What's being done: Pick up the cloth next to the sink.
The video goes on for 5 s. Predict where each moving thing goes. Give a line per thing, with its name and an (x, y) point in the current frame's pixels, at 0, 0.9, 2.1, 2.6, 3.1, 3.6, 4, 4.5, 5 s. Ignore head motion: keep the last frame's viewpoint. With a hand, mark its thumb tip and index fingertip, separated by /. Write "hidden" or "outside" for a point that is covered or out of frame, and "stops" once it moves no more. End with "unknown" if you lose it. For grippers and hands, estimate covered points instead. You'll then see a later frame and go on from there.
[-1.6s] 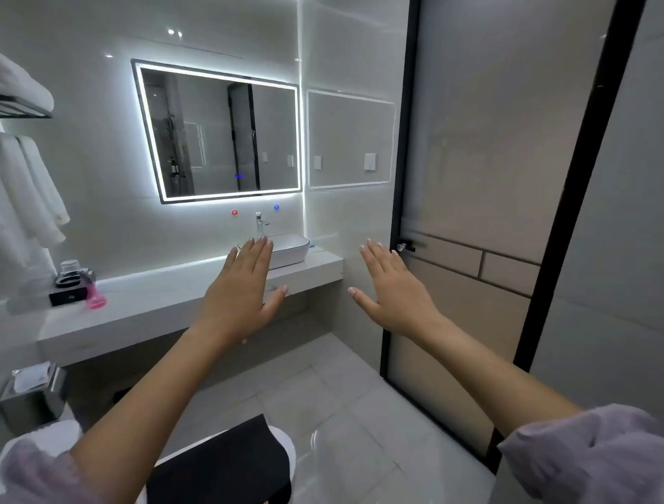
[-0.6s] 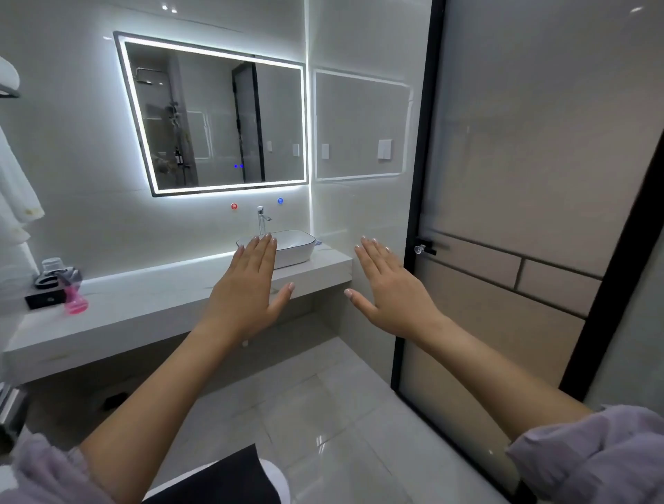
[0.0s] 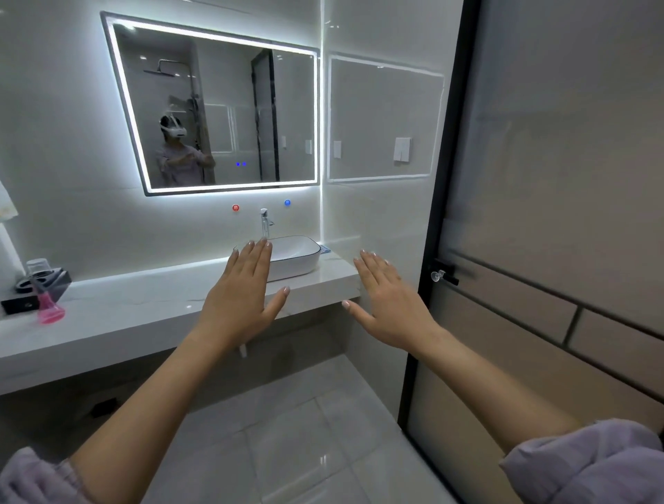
left hand: (287, 282)/(268, 236) (294, 224)/(285, 201) (284, 202)/(275, 188) (270, 198)/(261, 186) (263, 196)/(255, 185) (275, 201)/(267, 191) (290, 208)/(284, 200) (302, 222)/(296, 216) (308, 234)/(304, 231)
right hand: (345, 298)/(358, 251) (327, 229)/(335, 206) (305, 201)/(307, 187) (287, 198)/(289, 185) (280, 196)/(284, 184) (291, 200)/(293, 189) (304, 209)/(307, 200) (313, 226)/(317, 221) (319, 243)/(324, 241)

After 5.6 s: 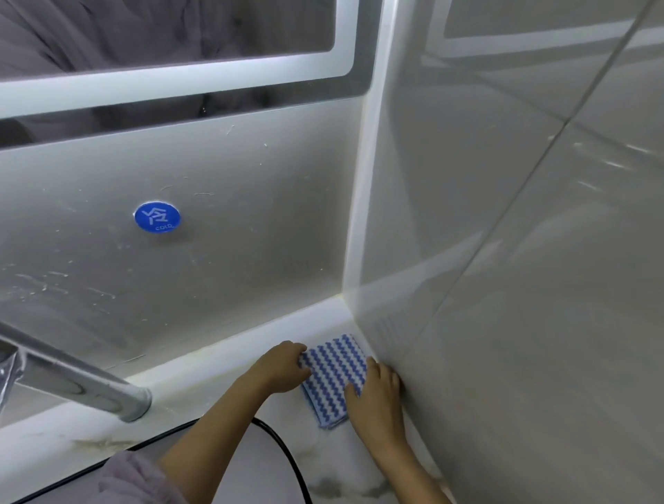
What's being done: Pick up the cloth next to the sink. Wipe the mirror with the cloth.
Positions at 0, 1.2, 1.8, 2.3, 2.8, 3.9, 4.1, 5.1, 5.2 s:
blue and white zigzag cloth: (336, 378) (333, 367) outside outside hidden hidden hidden hidden hidden
left hand: (311, 366)/(306, 353) (295, 328)/(300, 329) (144, 420)/(170, 409) unknown
right hand: (350, 374)/(369, 349) (337, 353)/(337, 357) (260, 468)/(226, 425) unknown

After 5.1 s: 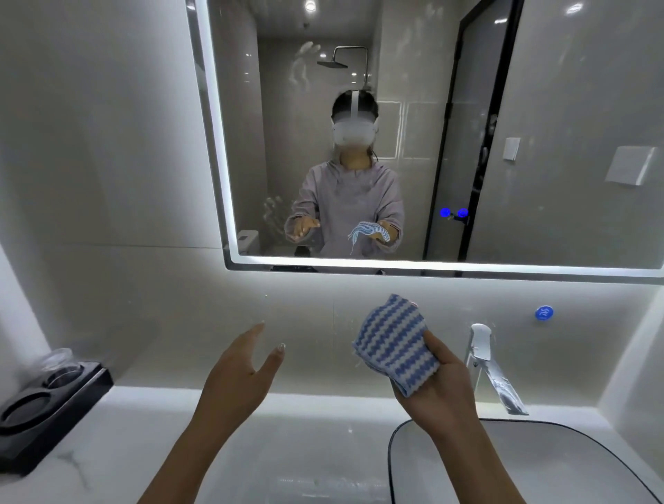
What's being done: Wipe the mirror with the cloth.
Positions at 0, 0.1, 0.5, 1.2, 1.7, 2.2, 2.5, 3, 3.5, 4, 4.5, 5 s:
blue and white zigzag cloth: (395, 344) (379, 337) (311, 313) (331, 270) (341, 240) (320, 152) (304, 217) (298, 246) (291, 174) (298, 247) (305, 194) (317, 171)
left hand: (281, 343)/(265, 316) (266, 334)/(251, 306) (209, 300)/(200, 272) (232, 244)/(218, 213) (254, 187)/(241, 149) (253, 190)/(244, 158) stops
right hand: (420, 332)/(395, 325) (403, 325)/(380, 318) (331, 302)/(313, 295) (347, 259)/(330, 252) (351, 227)/(339, 227) (299, 168)/(320, 135) (289, 236)/(288, 204) (289, 262)/(281, 235) (270, 191)/(275, 163) (284, 265)/(280, 238) (287, 211)/(287, 183) (296, 190)/(301, 161)

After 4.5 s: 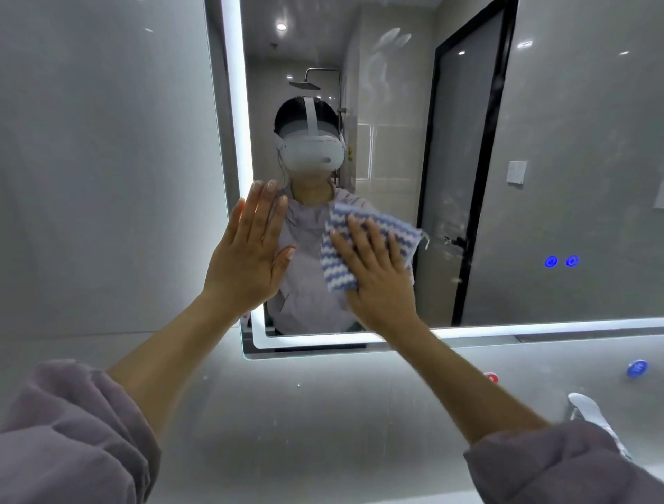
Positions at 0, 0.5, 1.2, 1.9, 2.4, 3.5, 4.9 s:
blue and white zigzag cloth: (368, 245) (386, 213) (393, 304) (420, 211) (419, 292) (468, 255) (397, 319)
right hand: (342, 270)/(339, 230) (354, 240)/(362, 198) (375, 324)/(368, 287) (387, 236)/(400, 193) (396, 315)/(400, 276) (437, 276)/(450, 237) (377, 348)/(371, 308)

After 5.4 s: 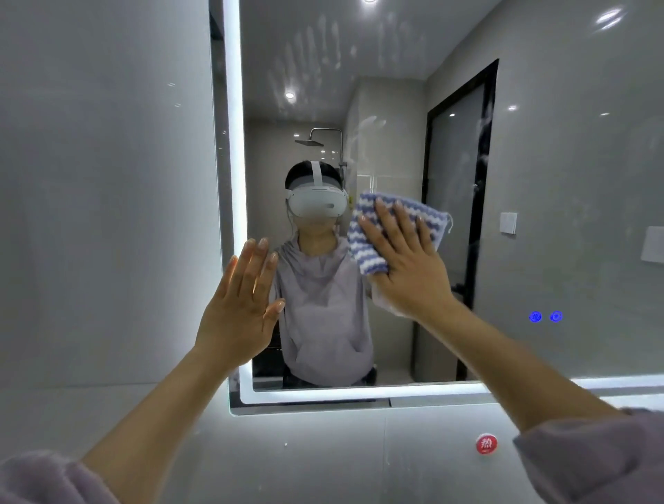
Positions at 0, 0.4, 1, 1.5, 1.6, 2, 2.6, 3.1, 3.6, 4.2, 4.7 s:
blue and white zigzag cloth: (395, 232) (371, 237) (369, 206) (380, 179) (369, 201) (408, 172) (408, 172) (408, 175) (402, 174) (401, 111) (350, 142)
left hand: (281, 299)/(271, 255) (280, 298)/(272, 254) (279, 298)/(269, 255) (280, 298)/(271, 254) (280, 299)/(271, 254) (280, 298)/(271, 254) (279, 228)/(254, 181) (287, 217)/(263, 175) stops
right hand: (369, 259)/(369, 217) (347, 266)/(341, 224) (353, 233)/(337, 195) (343, 207)/(351, 163) (338, 232)/(334, 189) (382, 204)/(377, 158) (381, 204)/(377, 156) (379, 204)/(377, 157) (371, 206)/(369, 161) (372, 139)/(371, 94) (329, 173)/(313, 130)

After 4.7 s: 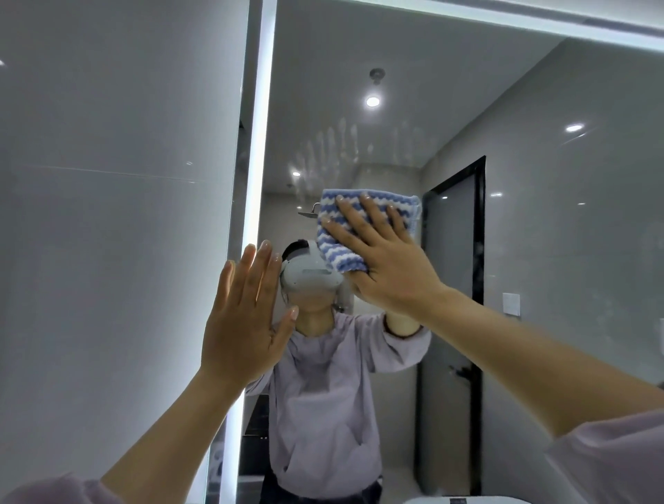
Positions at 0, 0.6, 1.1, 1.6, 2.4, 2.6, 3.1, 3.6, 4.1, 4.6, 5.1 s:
blue and white zigzag cloth: (366, 229) (396, 154) (329, 202) (357, 147) (296, 167) (300, 165) (451, 141) (386, 175) (342, 157) (473, 154) (381, 231)
right hand: (344, 258)/(329, 216) (367, 169)/(370, 129) (307, 234)/(295, 191) (327, 165)/(323, 122) (259, 204)/(258, 154) (275, 197)/(262, 155) (416, 156)/(430, 113) (338, 199)/(355, 150) (309, 185)/(307, 141) (439, 156)/(456, 120) (340, 268)/(346, 214)

